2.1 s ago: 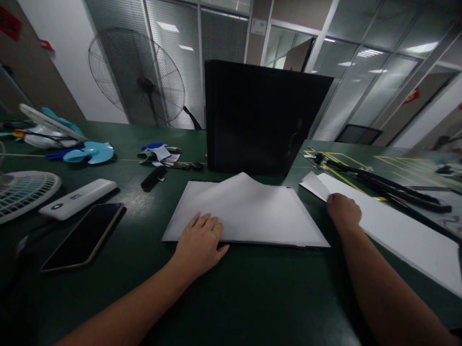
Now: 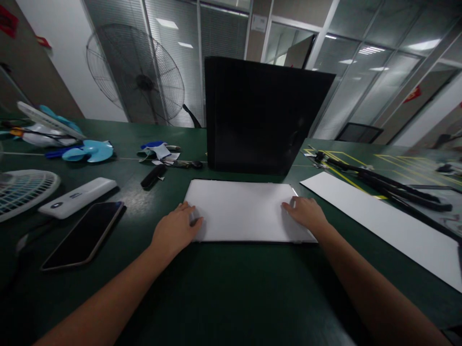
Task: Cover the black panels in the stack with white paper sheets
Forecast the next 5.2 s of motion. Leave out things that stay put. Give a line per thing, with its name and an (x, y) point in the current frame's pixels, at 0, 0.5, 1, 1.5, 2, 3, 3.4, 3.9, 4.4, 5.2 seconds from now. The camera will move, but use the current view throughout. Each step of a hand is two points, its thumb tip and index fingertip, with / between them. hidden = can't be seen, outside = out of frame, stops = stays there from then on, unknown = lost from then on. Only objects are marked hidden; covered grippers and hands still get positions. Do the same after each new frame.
black glossy display panel: hidden hidden hidden hidden hidden hidden hidden (247, 207) (291, 221) (374, 247)
opaque bright white sheet: (381, 221) (381, 221) (384, 228) (303, 222) (254, 212) (249, 210) (248, 209) (245, 203) (246, 203) (402, 245)
left hand: (199, 218)/(194, 210) (208, 223)/(196, 215) (207, 223)/(197, 215) (207, 214)/(196, 206) (202, 223)/(195, 209) (198, 223)/(201, 207) (202, 219)/(201, 202) (223, 231)/(226, 223) (218, 226)/(224, 224) (324, 242)/(330, 234)
right hand: (283, 205)/(293, 206) (320, 198)/(328, 192) (325, 200)/(333, 200) (259, 224)/(259, 227) (259, 214)/(258, 205) (251, 250)/(239, 224) (253, 244)/(242, 240) (260, 237)/(249, 233) (262, 238)/(253, 232) (346, 252)/(334, 226)

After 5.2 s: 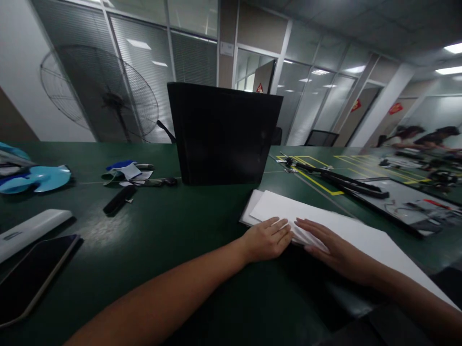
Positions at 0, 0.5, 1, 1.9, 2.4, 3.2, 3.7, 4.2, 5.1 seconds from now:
black glossy display panel: (328, 240) (326, 234) (294, 241) (317, 229) (235, 236) (201, 228) (207, 234) stops
opaque bright white sheet: (339, 235) (344, 222) (340, 211) (353, 219) (328, 205) (250, 234) (194, 231) (193, 229) (200, 233)
translucent white sheet: hidden (326, 219) (335, 213) (343, 219) (321, 207) stops
left hand: (287, 244)/(293, 235) (290, 236)/(287, 235) (241, 253)/(252, 245) (279, 238)/(292, 233) (187, 282)/(212, 260) (163, 271)/(178, 267) (163, 269)/(167, 268) (162, 270)/(174, 264) (164, 276)/(179, 269)
right hand: (306, 250)/(297, 226) (309, 226)/(303, 213) (303, 212)/(305, 208) (311, 216)/(308, 207) (296, 205)/(297, 202) (240, 266)/(227, 256) (190, 279)/(181, 264) (263, 254)/(246, 241) (287, 260)/(272, 255)

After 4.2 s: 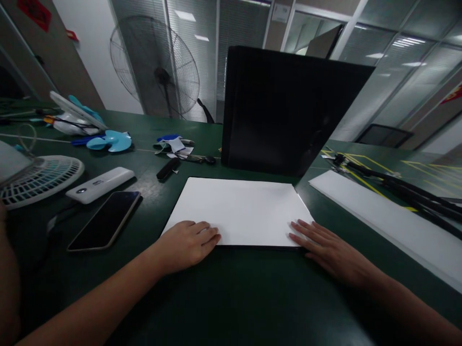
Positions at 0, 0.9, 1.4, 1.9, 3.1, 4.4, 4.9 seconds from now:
opaque bright white sheet: (240, 210) (251, 217) (251, 217) (251, 217) hidden hidden hidden
translucent white sheet: (386, 217) (386, 217) (394, 220) (328, 222) (250, 217) (250, 217) hidden
translucent white sheet: hidden hidden hidden (400, 228) (400, 228) (384, 230) (273, 221)
left hand: (209, 241)/(219, 239) (213, 248)/(225, 246) (215, 249)/(223, 248) (220, 246)/(228, 244) (216, 249)/(221, 247) (214, 247)/(221, 247) (223, 247)/(225, 250)
right hand: (307, 255)/(291, 236) (341, 271)/(324, 260) (386, 230)/(381, 230) (356, 259)/(339, 237) (266, 264)/(253, 237) (360, 232)/(359, 230) (262, 252)/(245, 237)

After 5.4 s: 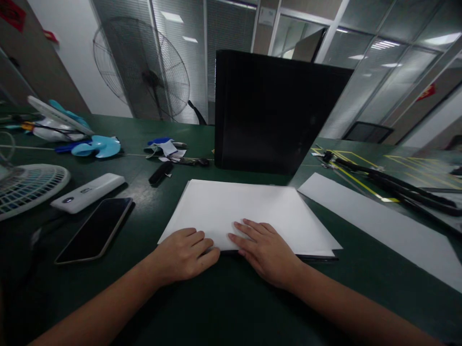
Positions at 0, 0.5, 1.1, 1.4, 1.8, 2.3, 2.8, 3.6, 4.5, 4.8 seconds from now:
translucent white sheet: (380, 226) (380, 226) (380, 226) (380, 226) (380, 226) (377, 219) (339, 218) (239, 216) (249, 215) (252, 216)
left hand: (215, 250)/(215, 253) (213, 250)/(214, 251) (213, 248)/(215, 249) (215, 249)/(217, 249) (213, 250)/(218, 250) (212, 250)/(215, 250) (214, 249)/(215, 250) (212, 248)/(216, 247) (212, 267)/(213, 243) (200, 219)/(195, 201)
right hand: (241, 252)/(228, 237) (249, 263)/(237, 234) (307, 261)/(296, 235) (309, 261)/(301, 234) (312, 261)/(307, 232) (350, 224)/(350, 211) unknown

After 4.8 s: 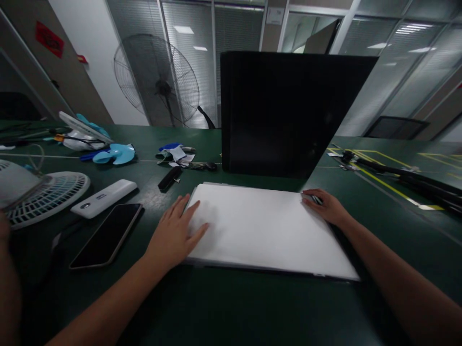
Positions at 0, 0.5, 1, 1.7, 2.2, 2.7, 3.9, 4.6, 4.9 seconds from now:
translucent white sheet: (260, 227) (257, 228) (259, 228) (262, 225) (265, 226) (270, 235) (243, 226) (254, 226) (248, 227)
left hand: (206, 227)/(201, 208) (200, 230)/(192, 210) (210, 213)/(200, 203) (223, 196)/(215, 185) (222, 195)/(216, 187) (198, 289)/(218, 232) (190, 271)/(199, 239) (192, 276)/(202, 237) (190, 279)/(201, 237)
right hand: (305, 199)/(303, 194) (300, 199)/(300, 190) (299, 198)/(298, 194) (283, 279)/(265, 232) (281, 277)/(263, 247) (282, 277)/(263, 248) (202, 194)/(205, 191) (202, 191)/(210, 186) (214, 191)/(220, 185)

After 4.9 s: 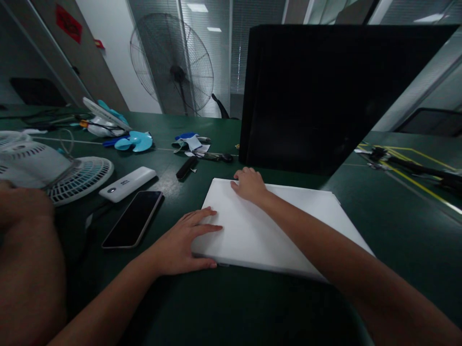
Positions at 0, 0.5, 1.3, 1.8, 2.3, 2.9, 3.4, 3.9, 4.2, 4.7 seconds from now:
black glossy display panel: hidden hidden hidden hidden hidden hidden (348, 260) outside outside (370, 303)
translucent white sheet: (278, 226) (279, 226) (282, 226) (285, 229) (284, 227) (286, 230) (348, 256) outside outside outside
left hand: (213, 269)/(222, 229) (213, 262)/(222, 227) (216, 262)/(222, 226) (213, 263)/(221, 227) (214, 262)/(222, 228) (230, 278)/(245, 251) (307, 298)/(326, 293) (451, 289)/(451, 279) outside (292, 301)/(313, 292)
right hand: (232, 183)/(238, 177) (321, 198)/(317, 192) (348, 204)/(346, 207) (351, 203)/(345, 207) (348, 200)/(344, 202) (350, 212)/(343, 208) (442, 252)/(421, 242) outside outside (457, 255)/(437, 245)

